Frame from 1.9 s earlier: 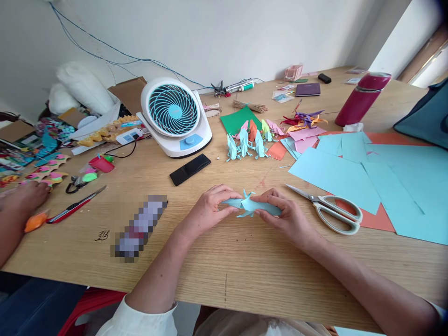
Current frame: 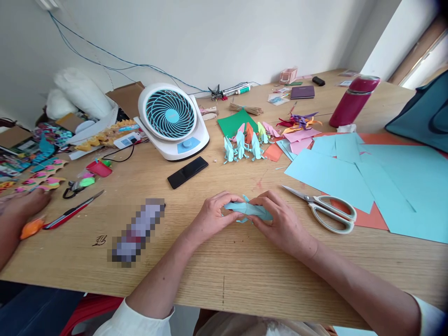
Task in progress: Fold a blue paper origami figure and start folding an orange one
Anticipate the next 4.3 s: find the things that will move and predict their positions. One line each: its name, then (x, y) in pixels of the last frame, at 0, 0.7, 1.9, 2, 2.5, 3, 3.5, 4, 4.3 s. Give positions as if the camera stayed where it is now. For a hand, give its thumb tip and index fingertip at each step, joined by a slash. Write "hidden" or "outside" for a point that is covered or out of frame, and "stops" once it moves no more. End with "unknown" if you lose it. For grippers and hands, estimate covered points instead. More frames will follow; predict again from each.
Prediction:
right hand: (252, 215)/(249, 207) (251, 218)/(250, 210) (254, 217)/(251, 214) (253, 218)/(251, 213) (256, 206)/(255, 204) (257, 203)/(256, 204) (255, 212)/(251, 206) stops

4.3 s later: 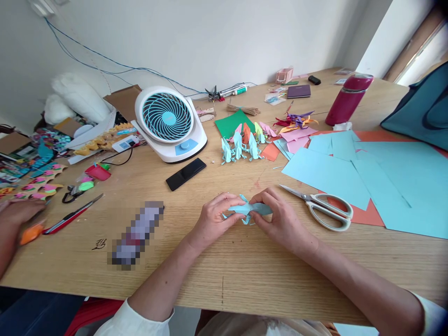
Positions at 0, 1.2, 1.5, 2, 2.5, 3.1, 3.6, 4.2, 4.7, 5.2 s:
light blue origami figure: (248, 209) (249, 206) (248, 200) (249, 198) (251, 207) (251, 216) (251, 223) (258, 226) (257, 224) (257, 222)
left hand: (244, 215)/(247, 205) (243, 212)/(247, 204) (239, 207)/(241, 201) (244, 209)/(243, 203) (238, 201)/(238, 194) (250, 210)/(244, 212) (244, 200)/(245, 200) (256, 197)/(250, 204) stops
right hand: (255, 212)/(251, 208) (255, 201)/(257, 203) (262, 191)/(259, 187) (253, 198)/(254, 196) (256, 201)/(256, 183) (254, 205)/(250, 194) (249, 208)/(249, 212) (252, 206)/(252, 214) (251, 203)/(256, 215) (252, 203)/(256, 207)

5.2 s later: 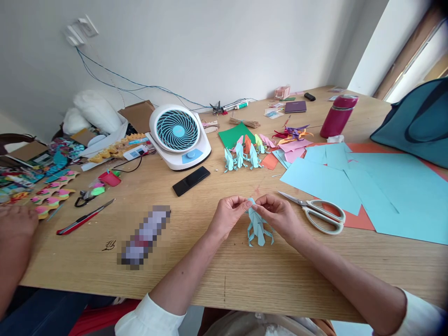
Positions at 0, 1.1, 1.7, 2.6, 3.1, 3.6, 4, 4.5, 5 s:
light blue origami figure: (257, 223) (258, 221) (257, 219) (254, 218) (256, 217) (256, 219) (254, 214) (249, 211) (259, 205)
left hand: (256, 201)/(253, 207) (254, 206)/(253, 211) (252, 203)/(250, 208) (253, 203)/(249, 209) (254, 201)/(254, 210) (253, 203)/(252, 209) (249, 200)/(245, 207) (245, 198)/(243, 204) (254, 208)/(255, 205)
right hand: (252, 205)/(256, 210) (257, 201)/(259, 210) (257, 199)/(257, 208) (256, 202)/(257, 210) (257, 203)/(258, 211) (257, 203)/(258, 213) (259, 196)/(257, 202) (255, 203)/(254, 202) (263, 191)/(266, 201)

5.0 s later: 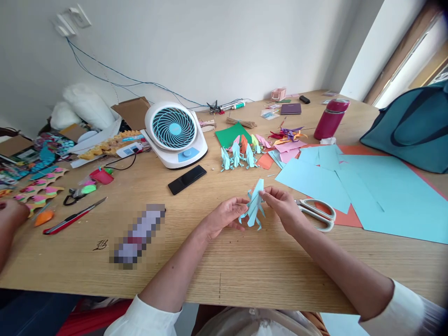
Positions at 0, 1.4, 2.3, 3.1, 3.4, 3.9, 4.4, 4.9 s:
light blue origami figure: (255, 203) (237, 183) (228, 175) (225, 172) stops
left hand: (250, 206)/(251, 204) (235, 185)/(231, 183) (229, 190)/(225, 188) (230, 188)/(225, 184) (223, 188)/(218, 181) (213, 185)/(214, 184) stops
right hand: (259, 190)/(261, 200) (264, 187)/(262, 189) (259, 192)/(258, 195) (253, 201)/(254, 202) (254, 201)/(253, 203) (251, 214)/(248, 217) stops

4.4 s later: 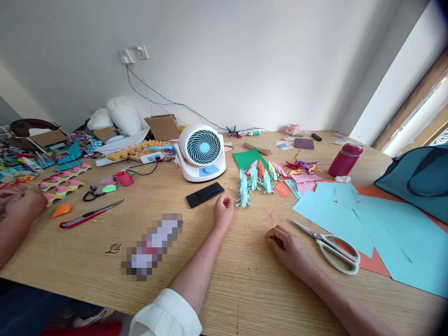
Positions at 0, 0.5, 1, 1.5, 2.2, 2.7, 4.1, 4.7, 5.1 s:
light blue origami figure: (244, 191) (244, 191) (244, 191) (244, 191) (242, 190) (236, 191) (231, 192) (236, 180) (232, 182)
left hand: (230, 202)/(231, 201) (230, 201)/(231, 201) (230, 202)/(231, 201) (231, 202)/(231, 201) (247, 206)/(250, 196) (236, 204)/(241, 202) (232, 207)/(237, 204) (236, 187)/(239, 189) (234, 190)/(236, 191)
right hand: (270, 239)/(268, 244) (270, 239)/(268, 244) (270, 239)/(268, 243) (262, 192)/(257, 191) (248, 186)/(241, 181) (251, 185)/(246, 178) (241, 189)/(240, 184) (257, 196)/(250, 191) (255, 213)/(247, 208)

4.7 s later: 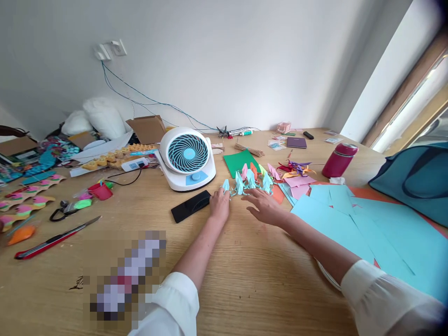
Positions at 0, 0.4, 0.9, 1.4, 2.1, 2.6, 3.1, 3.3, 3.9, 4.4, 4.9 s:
left hand: (226, 196)/(230, 197) (225, 199)/(227, 199) (222, 191)/(226, 191) (219, 198)/(225, 189) unknown
right hand: (249, 207)/(242, 200) (248, 227)/(239, 220) (234, 200)/(234, 195) (242, 200)/(235, 193) (251, 235)/(241, 232) (248, 239)/(242, 241) (248, 240)/(241, 241) (248, 240)/(240, 240) (248, 239)/(240, 241) (247, 240)/(237, 237) (247, 239)/(240, 240)

